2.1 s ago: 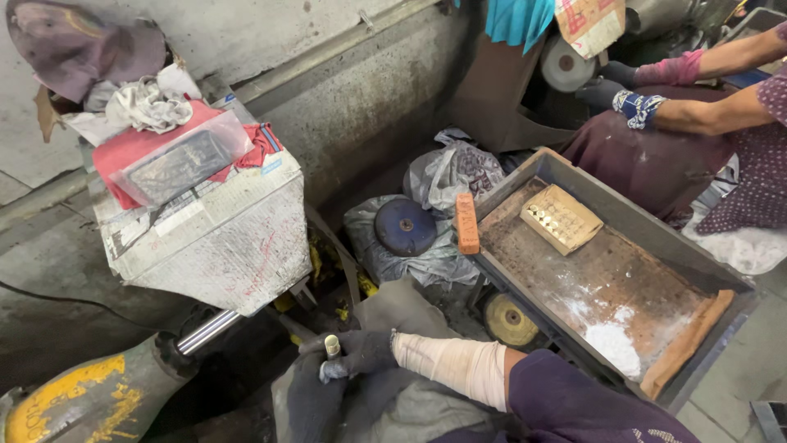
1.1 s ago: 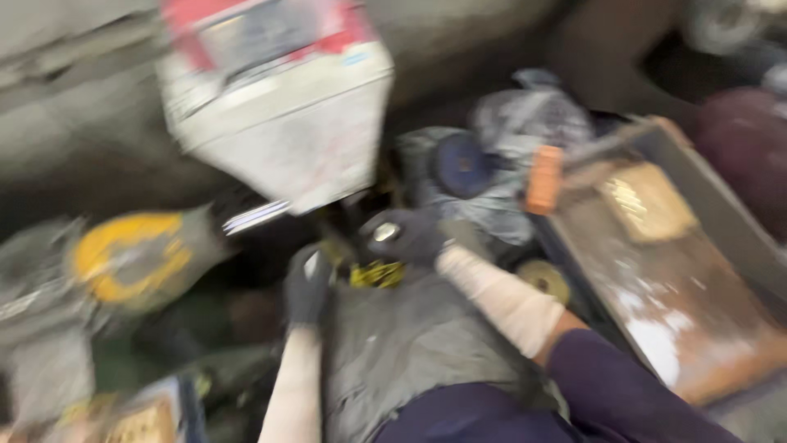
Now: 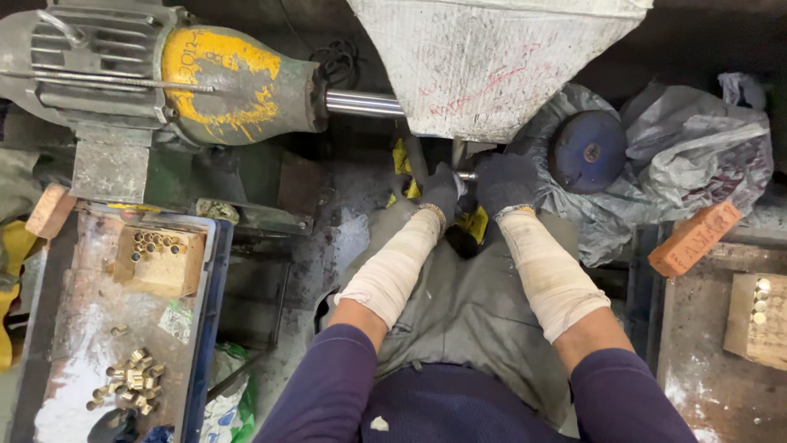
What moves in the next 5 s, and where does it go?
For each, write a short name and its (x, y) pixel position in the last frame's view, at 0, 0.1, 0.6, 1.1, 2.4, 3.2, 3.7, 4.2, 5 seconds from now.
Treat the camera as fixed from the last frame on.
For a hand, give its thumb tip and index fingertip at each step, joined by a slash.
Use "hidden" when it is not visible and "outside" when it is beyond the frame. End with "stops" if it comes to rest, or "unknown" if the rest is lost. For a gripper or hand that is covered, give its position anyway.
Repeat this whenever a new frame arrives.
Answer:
left hand: (459, 193)/(454, 192) (457, 190)/(453, 186) (461, 172)/(453, 173) (460, 168)/(460, 177) (466, 172)/(453, 164) stops
right hand: (486, 174)/(486, 175) (487, 175)/(487, 175) (491, 175)/(491, 175) (476, 183)/(478, 175) (486, 161)/(487, 162) (480, 161)/(485, 164) (482, 158)/(486, 162) (478, 165)/(482, 168) (482, 166)/(486, 167)

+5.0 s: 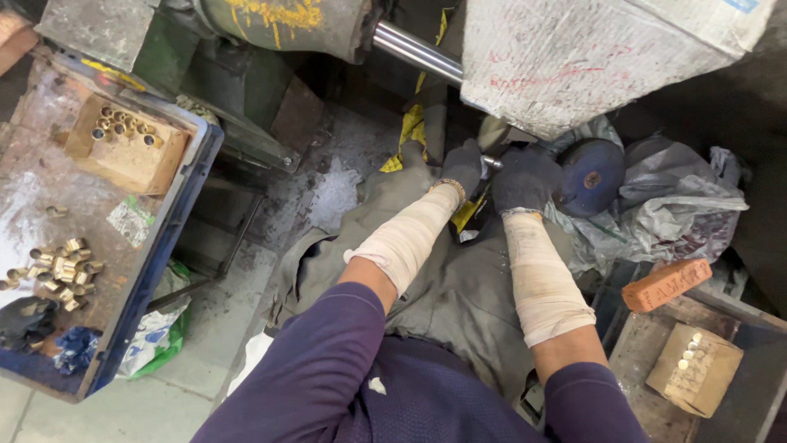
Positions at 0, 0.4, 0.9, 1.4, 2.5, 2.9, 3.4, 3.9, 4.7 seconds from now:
small brass cap: (491, 161) (481, 145) (473, 141) (472, 120) (470, 112) (468, 114) (469, 120) (471, 112) (478, 138)
left hand: (482, 161)/(472, 152) (479, 149)/(462, 140) (461, 148)/(449, 138) (454, 106)/(461, 115) (451, 93)/(465, 106) (449, 100)/(464, 110) (455, 107)/(480, 108) (452, 98)/(467, 104) (474, 144)/(457, 124)
right hand: (507, 165)/(509, 167) (507, 146)/(507, 150) (505, 140)/(502, 142) (510, 125)/(509, 124) (509, 115)/(518, 108) (508, 122)/(510, 118) (505, 119)/(509, 118) (512, 118)/(512, 119) (505, 142)/(508, 146)

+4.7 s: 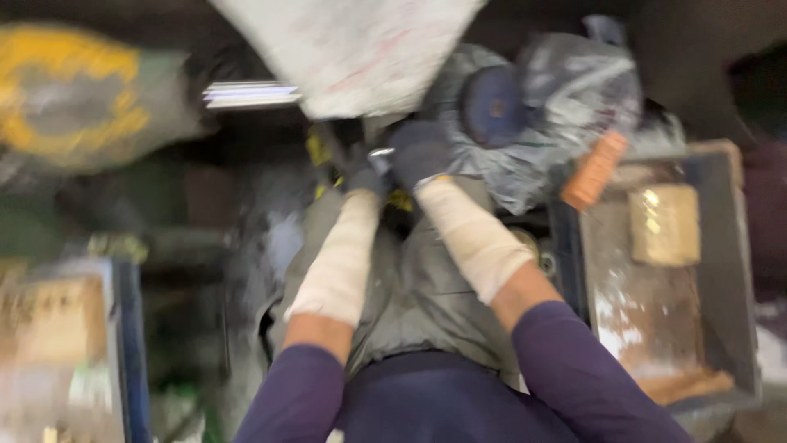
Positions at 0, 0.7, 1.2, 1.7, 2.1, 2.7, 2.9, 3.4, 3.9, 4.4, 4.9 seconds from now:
small brass cap: (381, 153) (399, 145) (399, 148) (404, 146) (403, 146) (403, 146) (404, 144) (409, 147) (408, 147) (406, 149) (403, 149)
left hand: (383, 157)/(361, 145) (393, 146)/(382, 144) (384, 141)/(390, 149) (391, 139)/(395, 146) (400, 148)/(389, 147) (379, 137)/(403, 150) (384, 138)/(401, 149) (415, 149)/(410, 160) (394, 141)/(401, 151) stops
right hand: (401, 149)/(407, 151) (402, 146)/(407, 147) (406, 150)/(411, 152) (406, 149)/(412, 149) (409, 147)/(412, 147) (417, 144)/(422, 144) (415, 139)/(419, 141) (419, 145)/(424, 145) stops

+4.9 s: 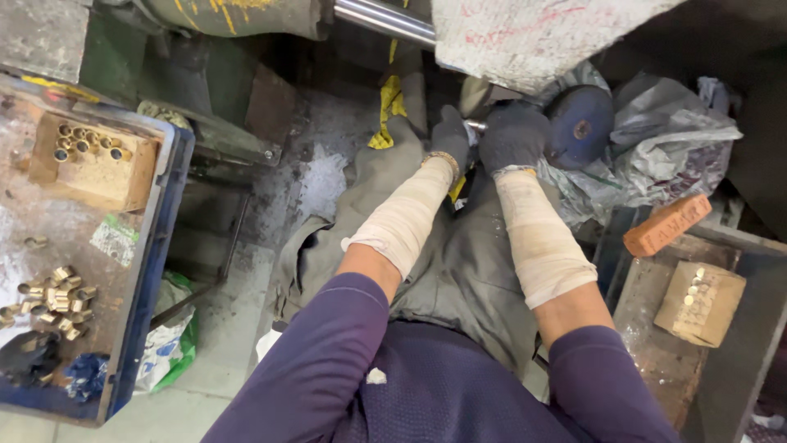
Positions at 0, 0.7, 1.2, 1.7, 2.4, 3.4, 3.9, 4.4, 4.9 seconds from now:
wooden holder stick: hidden (451, 235) (453, 257) (477, 134) hidden hidden hidden hidden hidden
small brass cap: (475, 124) (470, 182) (472, 205) (464, 125) (452, 128) stops
small white rag: hidden (459, 157) (462, 177) (452, 133) (439, 138) stops
left hand: (460, 113)/(462, 128) (499, 134)/(496, 153) (508, 152)/(508, 178) (464, 107)/(463, 102) (430, 111)/(447, 132) (426, 113)/(438, 127) (427, 111)/(443, 129) (427, 113)/(440, 132) (435, 110)/(449, 130)
right hand: (495, 125)/(498, 127) (441, 223)/(421, 211) (441, 254)/(428, 228) (479, 143)/(482, 138) (486, 133)/(485, 132) (487, 133)/(484, 134) (486, 137)/(484, 136) stops

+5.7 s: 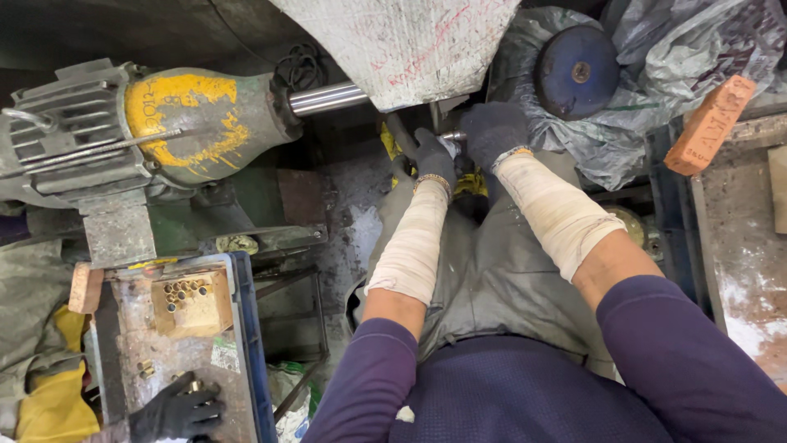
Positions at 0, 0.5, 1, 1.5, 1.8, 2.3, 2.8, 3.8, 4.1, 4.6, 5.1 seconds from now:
wooden holder stick: hidden hidden hidden hidden hidden hidden hidden (458, 349) (460, 356) (457, 366) (419, 333)
small brass cap: (451, 135) (453, 139) (456, 141) (456, 140) (454, 138) (453, 137) (454, 137) (449, 317) (453, 324) (447, 337) (416, 341)
small white rag: (449, 148) (451, 151) (455, 153) (455, 151) (452, 149) (452, 148) (453, 148) (448, 286) (451, 292) (448, 302) hidden
left hand: (422, 128)/(452, 138) (423, 132)/(451, 141) (425, 137)/(449, 136) (432, 130)/(453, 141) (431, 128)/(455, 137) (426, 131)/(446, 137) (429, 131)/(452, 140) (456, 259)/(484, 272) (462, 269)/(483, 285) (449, 279)/(482, 280) (427, 360)/(411, 331)
right hand: (473, 135)/(473, 133) (476, 140)/(475, 137) (477, 144)/(476, 140) (478, 138)/(478, 135) (478, 136)/(478, 133) (477, 135)/(475, 133) (477, 134)/(475, 133) (434, 357)/(417, 350) (438, 365)/(424, 353) (441, 373)/(425, 363) (400, 351)/(373, 300)

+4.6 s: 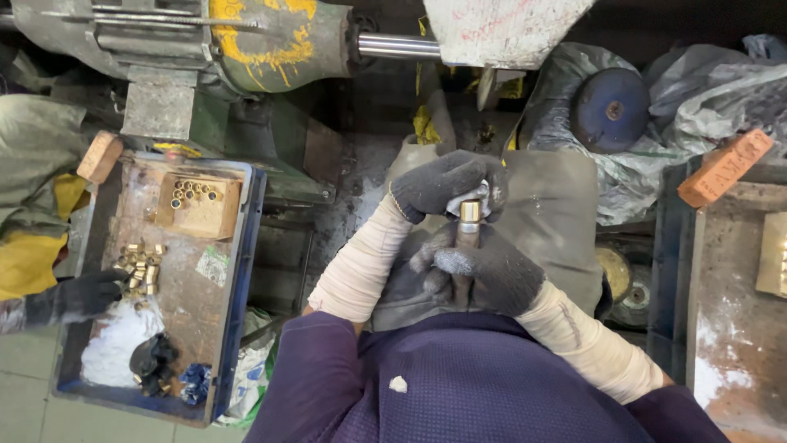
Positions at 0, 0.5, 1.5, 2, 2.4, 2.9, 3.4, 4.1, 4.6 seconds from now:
wooden holder stick: (466, 252) (439, 214) (408, 181) (396, 168) (412, 156) (417, 154) (411, 174) (465, 188) (479, 168)
small brass cap: (470, 212) (443, 204) (184, 190) (171, 197) (171, 197) (171, 197) hidden hidden hidden
small brass cap: hidden hidden hidden hidden hidden hidden (231, 207) (427, 166) (443, 155)
small white rag: (469, 198) hidden hidden (370, 203) (329, 214) (285, 226) (247, 236) (419, 191) (425, 165)
left hand: (481, 167)/(502, 190) (436, 249)/(425, 224) (197, 207)/(182, 215) (376, 208)/(372, 196) (172, 250)/(159, 246) (180, 269)/(174, 269) (229, 214)/(235, 205) (429, 173)/(439, 155) (457, 175)/(458, 148)
right hand: (451, 253)/(434, 249) (415, 232)/(401, 179) (378, 164)/(402, 154) (376, 202)/(380, 188) (398, 176)/(409, 157) (400, 168)/(408, 156) (403, 200)/(408, 176) (463, 210)/(465, 172) (469, 198)/(488, 128)

